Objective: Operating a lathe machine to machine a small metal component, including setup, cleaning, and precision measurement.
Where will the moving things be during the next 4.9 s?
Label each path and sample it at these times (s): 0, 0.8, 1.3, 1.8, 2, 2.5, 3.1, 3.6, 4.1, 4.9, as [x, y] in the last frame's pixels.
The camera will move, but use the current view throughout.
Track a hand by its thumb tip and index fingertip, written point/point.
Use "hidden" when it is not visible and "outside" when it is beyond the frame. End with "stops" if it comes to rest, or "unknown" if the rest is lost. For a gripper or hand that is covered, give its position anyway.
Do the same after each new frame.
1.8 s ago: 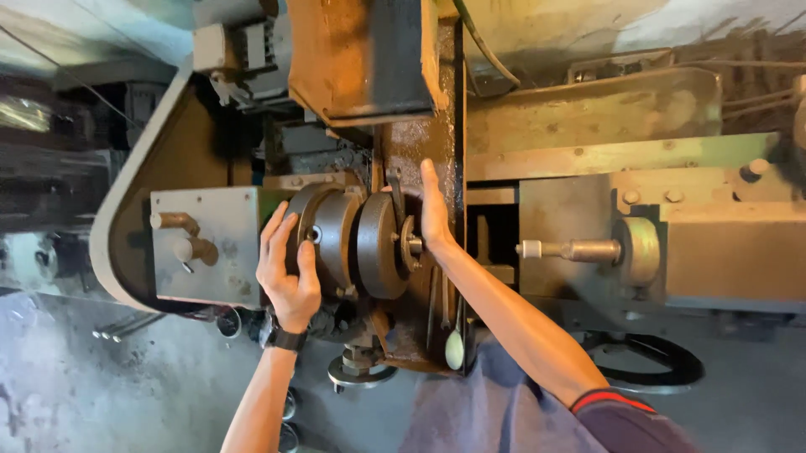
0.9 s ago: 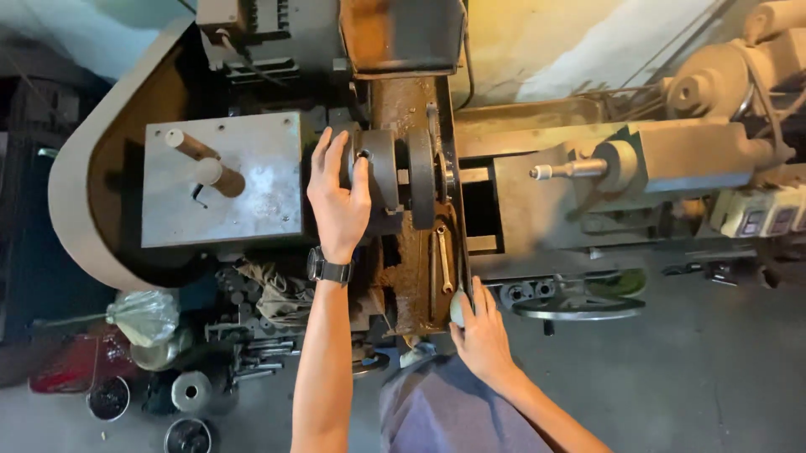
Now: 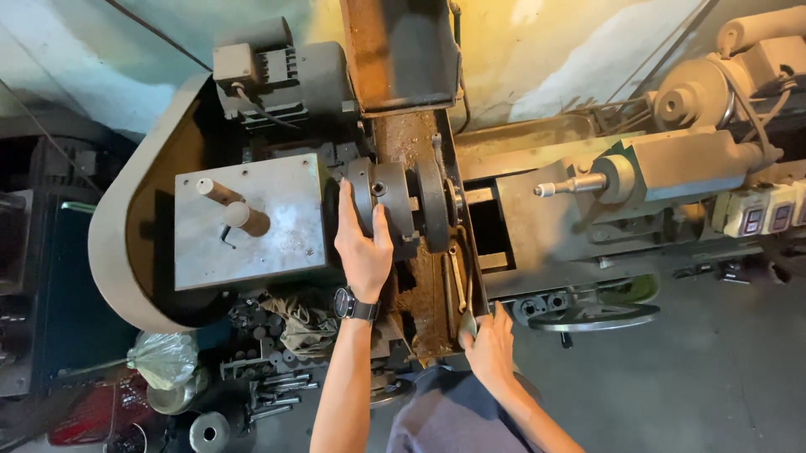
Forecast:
metal spoon: [469, 312] [458, 352] [445, 310] [435, 300] [433, 295] [484, 306] [478, 313] [478, 313] [478, 313] [633, 349]
shiny cylindrical plug gauge: [458, 204] [458, 204] hidden hidden hidden [505, 173] [276, 251] [251, 245] stops
left hand: [377, 209]/[345, 182] [417, 171]/[412, 145] [463, 201]/[465, 189] [461, 197]/[458, 195] [462, 195]/[459, 194] [510, 171]/[500, 158] [280, 258]/[253, 237] [306, 320]/[294, 312] [429, 313]/[426, 300] [654, 357]/[652, 333]
right hand: [466, 334]/[477, 323] [478, 374]/[448, 358] [442, 310]/[425, 301] [433, 304]/[420, 295] [432, 303]/[417, 290] [485, 326]/[485, 312] [343, 344]/[347, 307] [332, 320]/[332, 310] [693, 294]/[718, 284] [704, 254]/[718, 245]

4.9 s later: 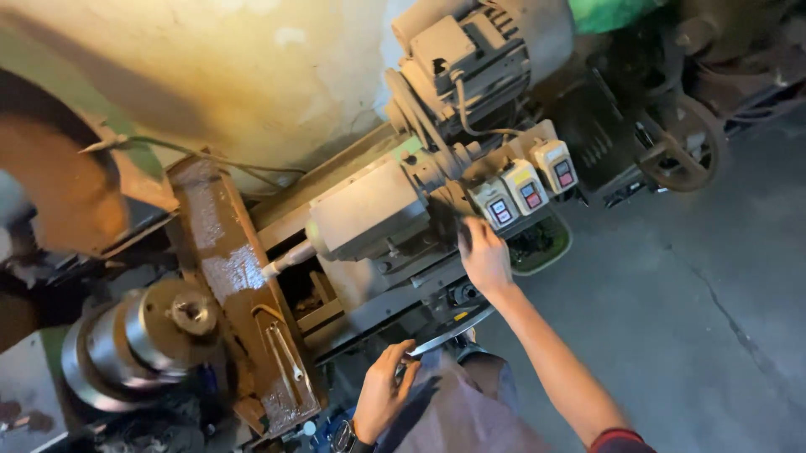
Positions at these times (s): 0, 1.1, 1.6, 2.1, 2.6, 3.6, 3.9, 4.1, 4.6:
metal spoon: [403, 365] [320, 384] [299, 385] [264, 354] [268, 343] [219, 317] [213, 321] [215, 324] [220, 323]
left hand: [418, 366]/[412, 344] [300, 399]/[298, 387] [294, 436]/[277, 417] [276, 439]/[270, 429] [260, 437]/[255, 426] outside outside [3, 417]/outside [5, 412]/outside
right hand: [462, 234]/[468, 220] [355, 379]/[344, 376] [306, 385]/[307, 379] [267, 364]/[263, 356] [269, 353]/[264, 343] [224, 319]/[214, 313] [213, 329]/[199, 322] [219, 332]/[201, 323] [222, 329]/[191, 323]

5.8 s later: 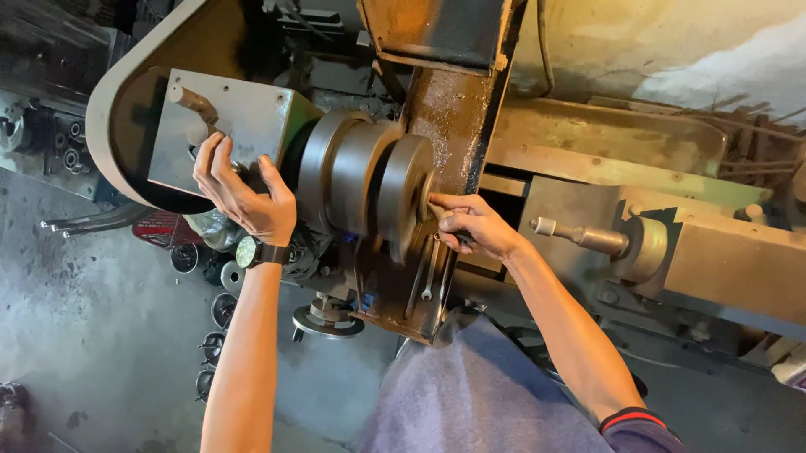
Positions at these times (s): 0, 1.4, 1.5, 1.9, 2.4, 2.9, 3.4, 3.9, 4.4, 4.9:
left hand: [263, 159]/[227, 139] [267, 164]/[239, 141] [268, 164]/[240, 141] [267, 164]/[241, 142] [266, 165]/[242, 143] [262, 164]/[241, 145] [266, 165]/[244, 145] stops

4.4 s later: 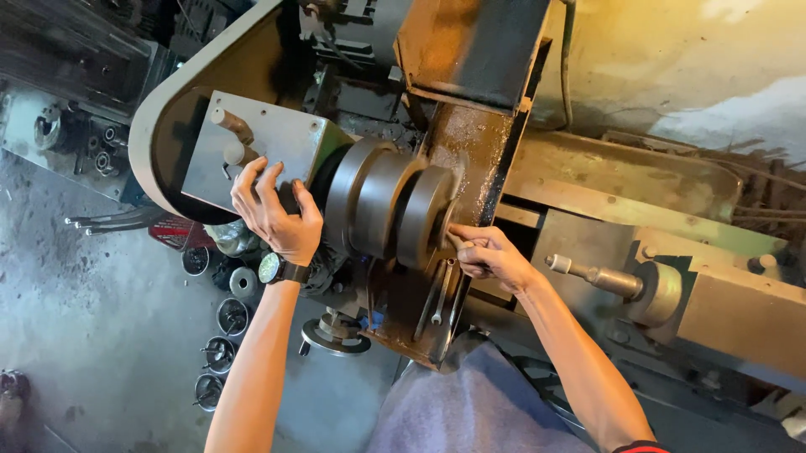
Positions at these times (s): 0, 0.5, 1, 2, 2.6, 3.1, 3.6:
metal spoon: [462, 247] [461, 246] [461, 247] [462, 249] [462, 248] [466, 249] [481, 262]
left hand: [295, 183]/[278, 166] [296, 181]/[280, 163] [296, 181]/[280, 162] [295, 184]/[278, 167] [295, 183]/[278, 163] [295, 184]/[279, 164] [296, 201]/[276, 187]
right hand: [461, 253]/[445, 239] [459, 255]/[441, 232] [457, 256]/[440, 232] [460, 258]/[444, 239] [459, 257]/[442, 234] [466, 260]/[449, 228] [482, 287]/[475, 259]

